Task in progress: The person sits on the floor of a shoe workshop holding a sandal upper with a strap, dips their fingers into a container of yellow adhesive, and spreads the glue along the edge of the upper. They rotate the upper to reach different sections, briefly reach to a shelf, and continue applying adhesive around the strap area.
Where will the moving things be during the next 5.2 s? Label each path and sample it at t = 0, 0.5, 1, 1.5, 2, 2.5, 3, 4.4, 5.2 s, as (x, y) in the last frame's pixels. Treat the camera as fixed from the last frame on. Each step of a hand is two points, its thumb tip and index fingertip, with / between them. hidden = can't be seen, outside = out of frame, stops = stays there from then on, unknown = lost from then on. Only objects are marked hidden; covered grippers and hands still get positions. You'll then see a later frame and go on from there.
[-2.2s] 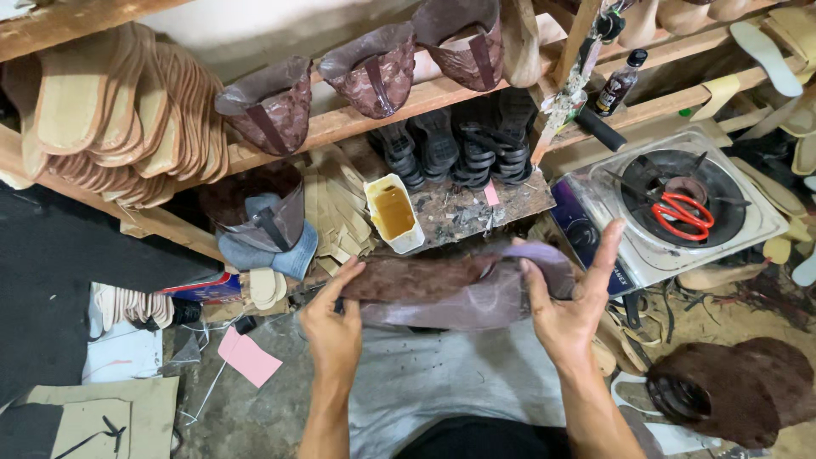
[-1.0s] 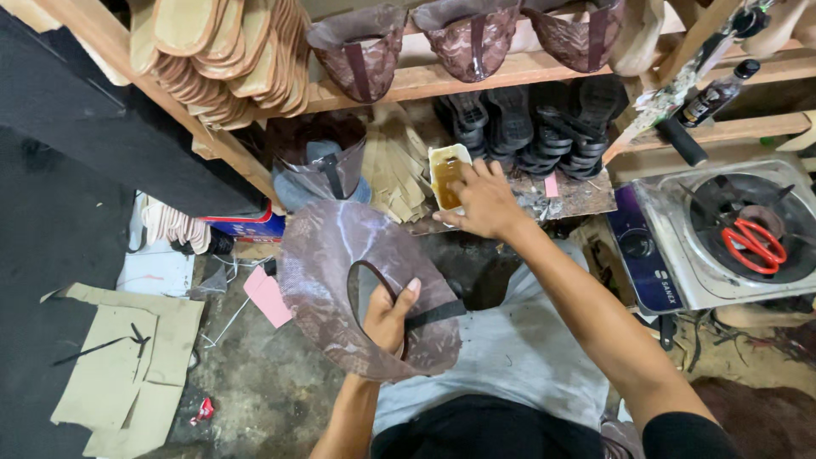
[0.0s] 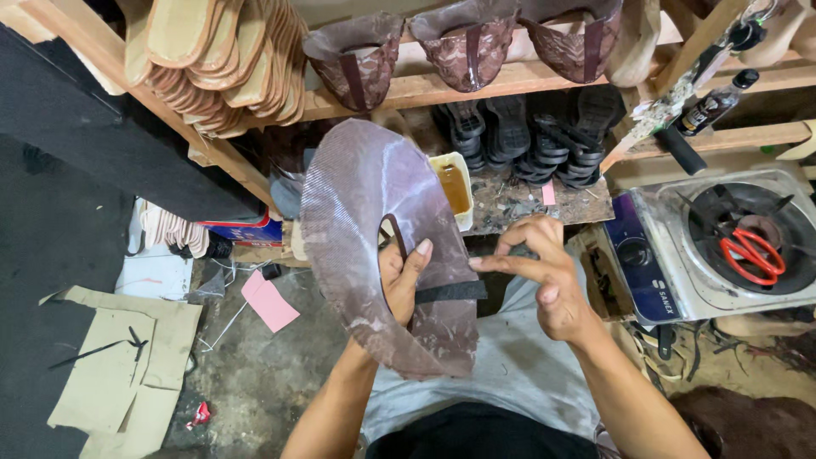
brown lace shoe upper with strap: (383, 245) (406, 280) (451, 305) (355, 338) (361, 338) (376, 334) (399, 321) (340, 334) (424, 290)
left hand: (426, 245)/(438, 228) (418, 241)/(398, 218) (444, 269)/(453, 252) (449, 272)/(458, 266) (436, 263)/(445, 258) (408, 270)/(402, 250) (400, 282)/(382, 239) (405, 255)/(396, 221) (428, 279)/(409, 230)
right hand: (543, 292)/(474, 255) (516, 307)/(471, 256) (478, 272)/(496, 206) (507, 261)/(471, 237) (504, 259)/(463, 255) (436, 222)/(450, 192) (484, 221)/(464, 224) (474, 217)/(463, 199) (532, 254)/(465, 238)

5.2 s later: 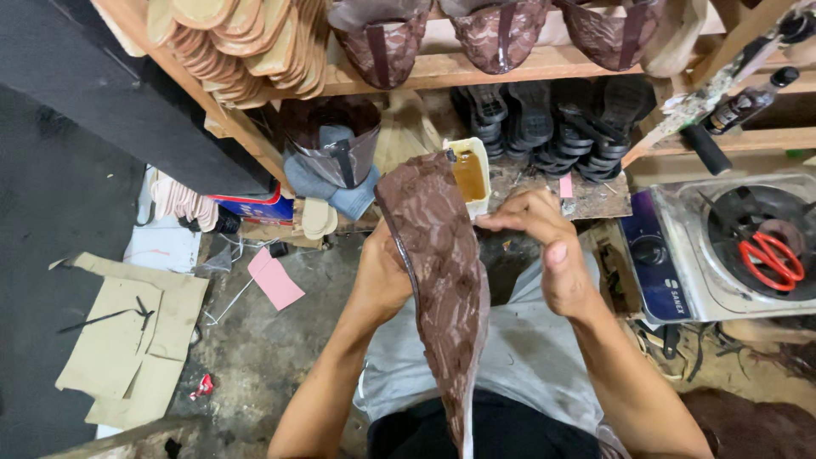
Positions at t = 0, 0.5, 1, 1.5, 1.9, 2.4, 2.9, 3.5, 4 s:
brown lace shoe upper with strap: (440, 274) (440, 272) (423, 299) (421, 316) (421, 319) (421, 313) (410, 307) (376, 309) (381, 302)
left hand: (446, 264)/(428, 214) (450, 261)/(433, 215) (453, 245)/(426, 219) (460, 265)/(484, 270) (465, 265)/(477, 261) (465, 262)/(476, 260) (443, 246)/(456, 242) (412, 261)/(422, 255) (411, 249)/(420, 249)
right hand: (561, 243)/(487, 224) (571, 270)/(491, 240) (485, 270)/(520, 196) (487, 275)/(520, 207) (518, 263)/(494, 238) (518, 255)/(489, 232) (519, 266)/(484, 244) (453, 197)/(465, 177) (487, 218)/(477, 219)

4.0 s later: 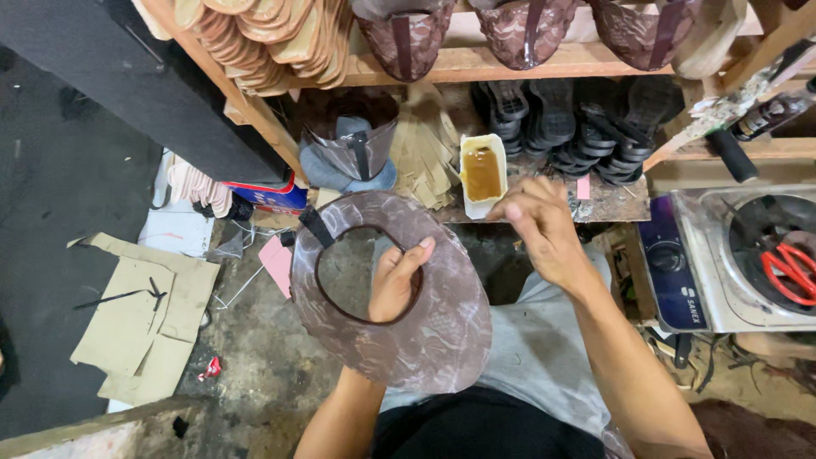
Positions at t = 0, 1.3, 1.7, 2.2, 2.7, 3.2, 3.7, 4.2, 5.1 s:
brown lace shoe upper with strap: (393, 296) (415, 277) (409, 277) (390, 283) (377, 289) (413, 293) (398, 293) (405, 303) (387, 300)
left hand: (425, 244)/(434, 244) (458, 260)/(475, 255) (453, 249)/(464, 257) (440, 265)/(455, 254) (426, 270)/(441, 263) (465, 279)/(481, 266) (447, 266)/(463, 251) (454, 268)/(470, 255) (429, 276)/(435, 261)
right hand: (505, 216)/(494, 216) (529, 265)/(500, 249) (538, 262)/(510, 245) (488, 194)/(493, 158) (484, 194)/(500, 202) (641, 229)/(518, 247) (639, 255)/(528, 244) (590, 272)/(520, 227) (457, 211)/(484, 195)

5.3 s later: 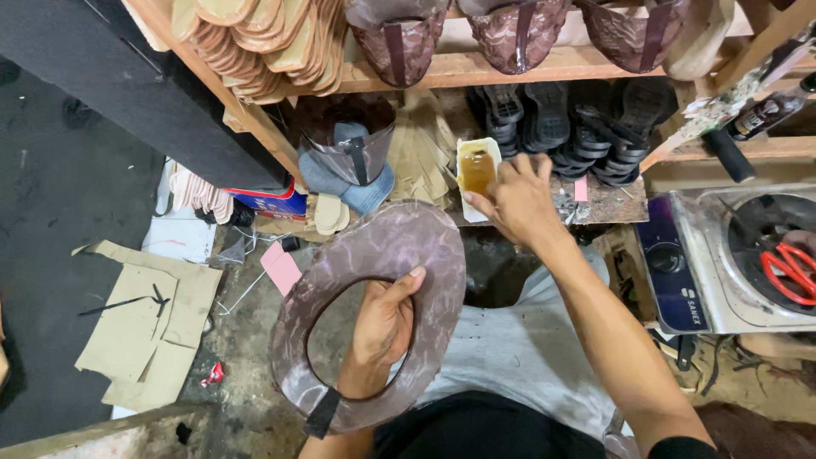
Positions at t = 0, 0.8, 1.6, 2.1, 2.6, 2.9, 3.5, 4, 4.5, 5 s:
brown lace shoe upper with strap: (372, 312) (393, 303) (376, 310) (428, 299) (406, 292) (443, 299) (425, 303) (427, 294) (418, 301) (384, 264)
left hand: (414, 275)/(419, 260) (443, 268)/(449, 248) (424, 278)/(424, 259) (486, 266)/(490, 236) (458, 249)/(459, 227) (487, 272)/(496, 261) (475, 274)/(479, 276) (472, 256)/(460, 276) (493, 277)/(495, 261) (439, 250)/(434, 232)
right hand: (467, 202)/(490, 200) (565, 295)/(501, 258) (489, 194)/(495, 199) (644, 273)/(531, 242) (602, 284)/(526, 267) (530, 285)/(566, 211) (553, 276)/(528, 255) (532, 289)/(540, 237) (533, 280)/(519, 248) (534, 265)/(506, 253)

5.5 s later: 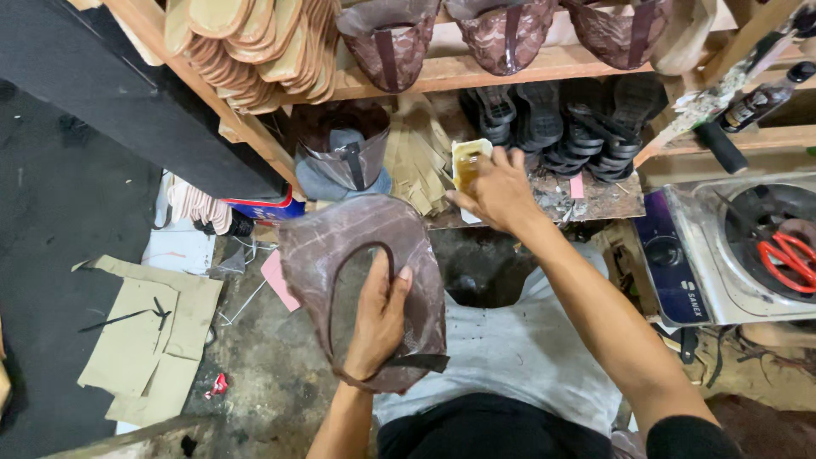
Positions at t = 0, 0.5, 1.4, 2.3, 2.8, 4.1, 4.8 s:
brown lace shoe upper with strap: (367, 287) (421, 254) (417, 253) (580, 245) outside outside outside
left hand: (407, 272)/(389, 242) (467, 244)/(458, 232) (463, 237)/(443, 211) (645, 256)/(641, 227) (601, 314)/(616, 275) (443, 295)/(420, 272) (454, 280)/(425, 255)
right hand: (450, 199)/(475, 194) (577, 272)/(504, 245) (575, 344)/(520, 284) (625, 346)/(774, 336) outside outside (593, 276)/(632, 248)

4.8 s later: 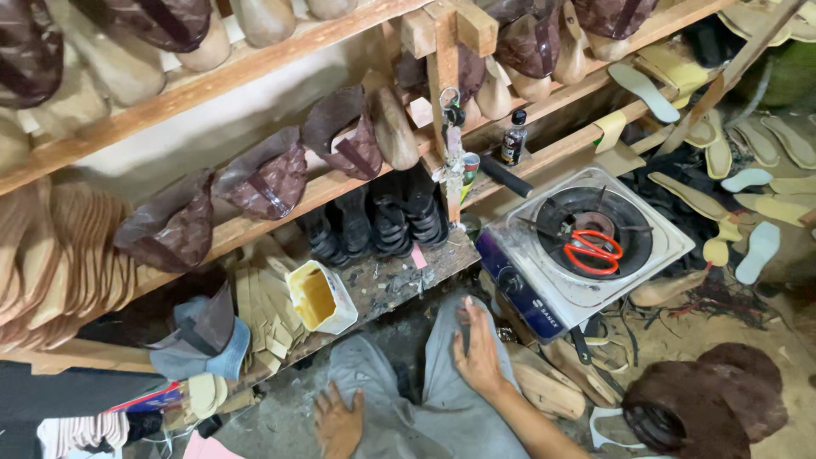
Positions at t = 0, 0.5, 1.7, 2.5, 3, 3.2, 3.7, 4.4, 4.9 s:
brown lace shoe upper with strap: (191, 319) (191, 319) (215, 309) (233, 308) (230, 319) (227, 317) (225, 313) (133, 397) (334, 358)
left hand: (362, 385)/(327, 373) (343, 396)/(313, 380) (233, 306)/(230, 302) (239, 287)/(233, 294) (232, 290)/(240, 290) (222, 295)/(229, 297) (209, 298)/(214, 289) outside/(53, 447) (293, 418)/(288, 385)
right hand: (459, 333)/(470, 298) (430, 339)/(443, 302) (421, 336)/(428, 298) (425, 337)/(431, 301) (279, 353)/(263, 313) (249, 345)/(214, 302) (223, 346)/(207, 298) (246, 344)/(251, 295) (388, 336)/(444, 297)

